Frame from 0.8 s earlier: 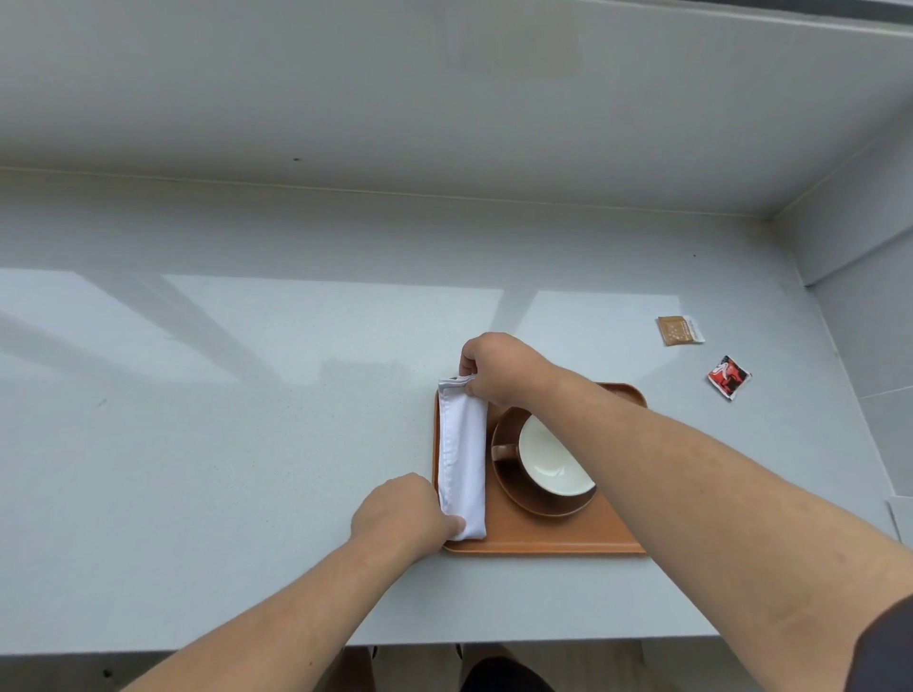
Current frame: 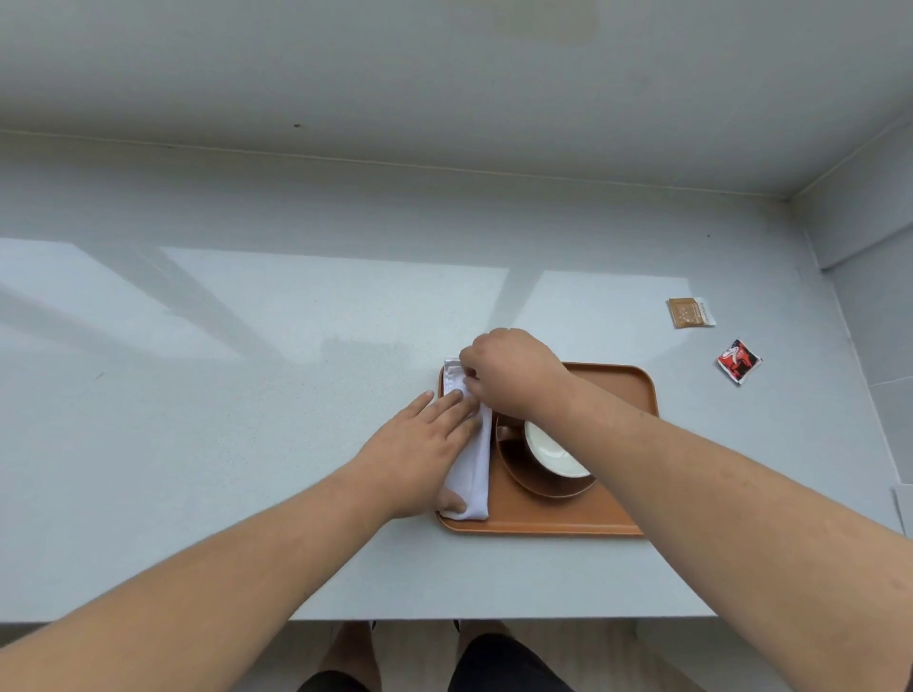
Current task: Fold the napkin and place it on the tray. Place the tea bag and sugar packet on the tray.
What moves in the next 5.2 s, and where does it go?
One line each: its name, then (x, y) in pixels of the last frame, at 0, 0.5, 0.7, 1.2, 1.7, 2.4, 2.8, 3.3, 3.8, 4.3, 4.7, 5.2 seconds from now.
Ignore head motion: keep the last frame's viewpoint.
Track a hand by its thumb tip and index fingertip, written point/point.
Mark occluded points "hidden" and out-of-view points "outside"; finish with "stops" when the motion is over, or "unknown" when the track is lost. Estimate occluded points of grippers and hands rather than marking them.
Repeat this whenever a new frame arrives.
left hand: (467, 497)/(477, 407) (470, 495)/(494, 434) (462, 505)/(492, 467) (459, 551)/(489, 506) (461, 456)/(476, 416) (469, 449)/(477, 384) (471, 441)/(475, 389) (518, 354)/(526, 321) (626, 339)/(627, 307) (686, 310)/(721, 296) (683, 306)/(713, 303) (692, 308)/(675, 310)
right hand: (472, 368)/(480, 374) (455, 358)/(459, 369) (457, 360)/(461, 370) (460, 360)/(465, 372) (459, 361)/(459, 372) (471, 359)/(482, 352) (471, 356)/(500, 353) (547, 340)/(557, 327) (686, 356)/(692, 338) (743, 360)/(753, 348) (733, 366)/(756, 349) (761, 357)/(755, 350)

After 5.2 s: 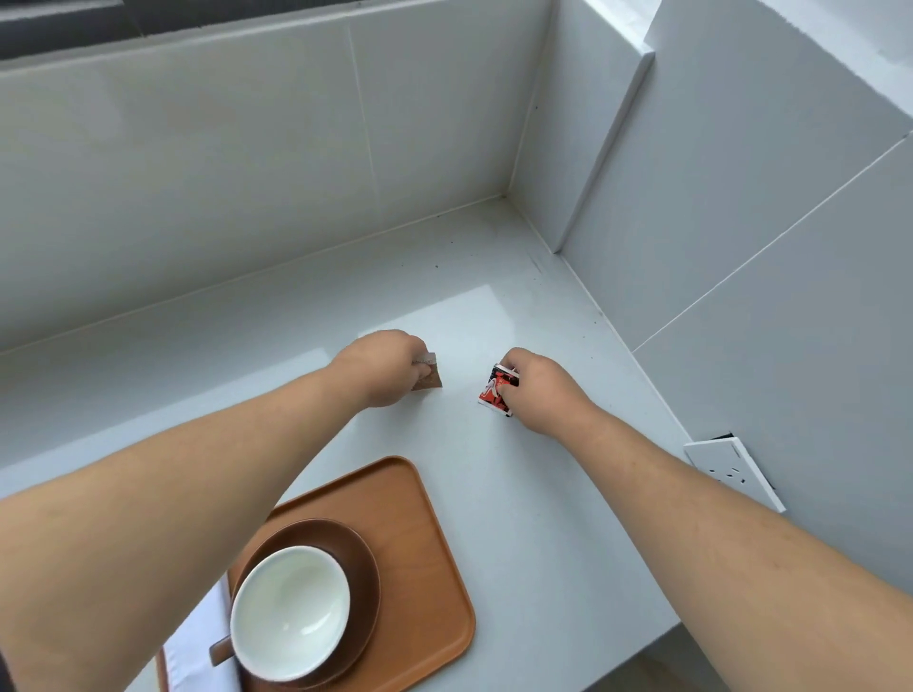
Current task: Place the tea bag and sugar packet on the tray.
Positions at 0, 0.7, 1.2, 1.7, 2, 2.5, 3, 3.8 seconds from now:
brown sugar packet: (427, 371) (361, 482) (361, 491) (362, 499) (362, 505) stops
red and black tea bag: (499, 390) (413, 459) (404, 483) (401, 482) (398, 485) stops
left hand: (422, 364)/(414, 369) (356, 480)/(343, 477) (358, 485)/(341, 480) (356, 492)/(330, 474) (358, 496)/(326, 475) (361, 484)/(320, 483) (362, 485)/(321, 482) (367, 502)/(324, 481)
right hand: (509, 384)/(503, 377) (417, 460)/(409, 454) (400, 478)/(400, 472) (392, 479)/(425, 464) (388, 480)/(424, 465) (379, 490)/(421, 479) (384, 488)/(429, 475) (383, 487)/(431, 478)

